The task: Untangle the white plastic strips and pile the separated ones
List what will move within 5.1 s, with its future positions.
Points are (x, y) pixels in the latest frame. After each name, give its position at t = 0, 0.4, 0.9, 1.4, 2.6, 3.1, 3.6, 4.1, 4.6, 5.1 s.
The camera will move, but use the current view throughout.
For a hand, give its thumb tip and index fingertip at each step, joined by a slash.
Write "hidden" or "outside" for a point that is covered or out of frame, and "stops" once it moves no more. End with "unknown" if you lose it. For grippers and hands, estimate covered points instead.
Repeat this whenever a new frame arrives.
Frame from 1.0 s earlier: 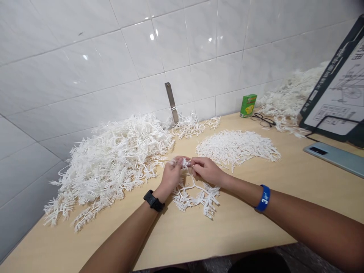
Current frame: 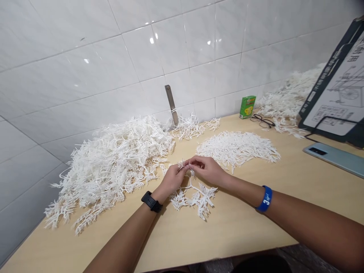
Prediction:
branched white plastic strip cluster: (192, 192) (193, 191) (187, 188) (184, 192) (186, 187) (189, 187) (190, 187) (188, 184) (191, 185) (193, 189)
left hand: (191, 165)/(194, 167) (185, 159)/(189, 160) (177, 155)/(182, 157) (172, 153)/(177, 154) (177, 155)/(184, 158) (187, 162)/(187, 180) (191, 165)/(194, 170) (178, 155)/(184, 160) (188, 162)/(192, 162) (187, 161)/(193, 163)
right hand: (190, 166)/(188, 167) (190, 170)/(193, 178) (202, 156)/(195, 154) (192, 171)/(191, 174) (196, 164)/(191, 161) (191, 164)/(191, 165) (191, 166)/(196, 174) (191, 166)/(194, 175) (195, 157)/(197, 162) (189, 174)/(195, 185)

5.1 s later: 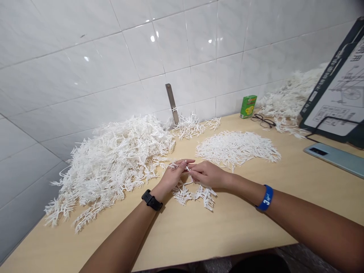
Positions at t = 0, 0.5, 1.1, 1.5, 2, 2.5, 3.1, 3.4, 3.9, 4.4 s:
branched white plastic strip cluster: (193, 188) (190, 187) (194, 190) (189, 186) (184, 183) (184, 184) (184, 180) (184, 181) (179, 175) (186, 169)
left hand: (187, 160)/(193, 162) (180, 155)/(189, 156) (187, 160)/(193, 164) (170, 151)/(179, 154) (171, 152)/(176, 154) (183, 175)/(184, 161) (177, 167)/(182, 162) (178, 161)/(181, 163) (176, 146)/(174, 152) (168, 143)/(164, 154)
right hand: (189, 173)/(196, 184) (204, 151)/(199, 148) (191, 166)/(189, 172) (204, 152)/(198, 149) (187, 186)/(180, 175) (191, 175)/(184, 170) (191, 171)/(188, 173) (191, 172)/(189, 174) (189, 178)/(183, 173) (198, 163)/(193, 160)

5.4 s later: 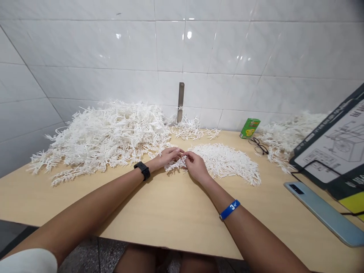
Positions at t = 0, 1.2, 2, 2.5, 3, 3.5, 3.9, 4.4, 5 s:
branched white plastic strip cluster: (176, 163) (170, 159) (170, 157) (172, 155) (170, 161) (169, 164) stops
left hand: (182, 150)/(184, 154) (172, 151)/(176, 153) (170, 148)/(174, 151) (175, 149)/(176, 152) (175, 153)/(176, 154) (174, 156)/(173, 160) (178, 155)/(175, 163) (176, 153)/(172, 159) (175, 154)/(174, 159)
right hand: (185, 160)/(181, 157) (194, 150)/(193, 152) (177, 157)/(172, 153) (179, 148)/(176, 152) (176, 152)/(175, 153) (177, 155)/(177, 158) (176, 156)/(178, 161) (183, 148)/(182, 154) (175, 153)/(174, 153)

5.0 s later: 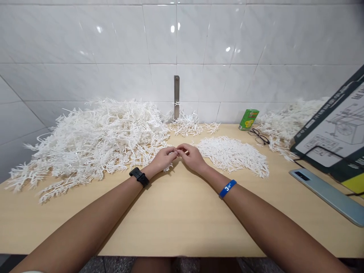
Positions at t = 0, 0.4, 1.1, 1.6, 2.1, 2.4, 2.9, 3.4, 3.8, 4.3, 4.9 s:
left hand: (178, 152)/(177, 158) (178, 152)/(179, 157) (180, 150)/(180, 155) (179, 153)/(180, 153) (178, 156)/(181, 150) (181, 157)/(183, 150) (179, 152)/(180, 152) (177, 151)/(177, 149) (177, 152)/(177, 151) (178, 155)/(178, 155) (179, 154)/(177, 155)
right hand: (178, 151)/(176, 152) (179, 151)/(176, 152) (180, 149)/(177, 150) (184, 147)/(181, 148) (181, 150)/(178, 149) (180, 152)/(177, 153) (181, 150)/(178, 151) (177, 153)/(176, 154) (181, 152)/(181, 156) (183, 154)/(186, 157) (182, 151)/(185, 156)

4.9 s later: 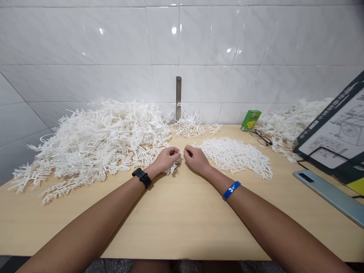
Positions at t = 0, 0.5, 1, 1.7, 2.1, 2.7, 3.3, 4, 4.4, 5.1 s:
left hand: (181, 155)/(180, 156) (180, 152)/(180, 153) (175, 146)/(179, 149) (181, 153)/(179, 150) (181, 155)/(180, 154) (181, 155)/(180, 155) (180, 153)/(179, 155) (179, 147)/(180, 149) (174, 151)/(180, 149) (181, 153)/(179, 153)
right hand: (185, 152)/(187, 157) (184, 155)/(187, 158) (198, 143)/(201, 149) (180, 154)/(180, 151) (183, 153)/(183, 154) (184, 152)/(183, 154) (184, 152)/(183, 154) (195, 145)/(193, 144) (181, 152)/(178, 148) (186, 149)/(183, 151)

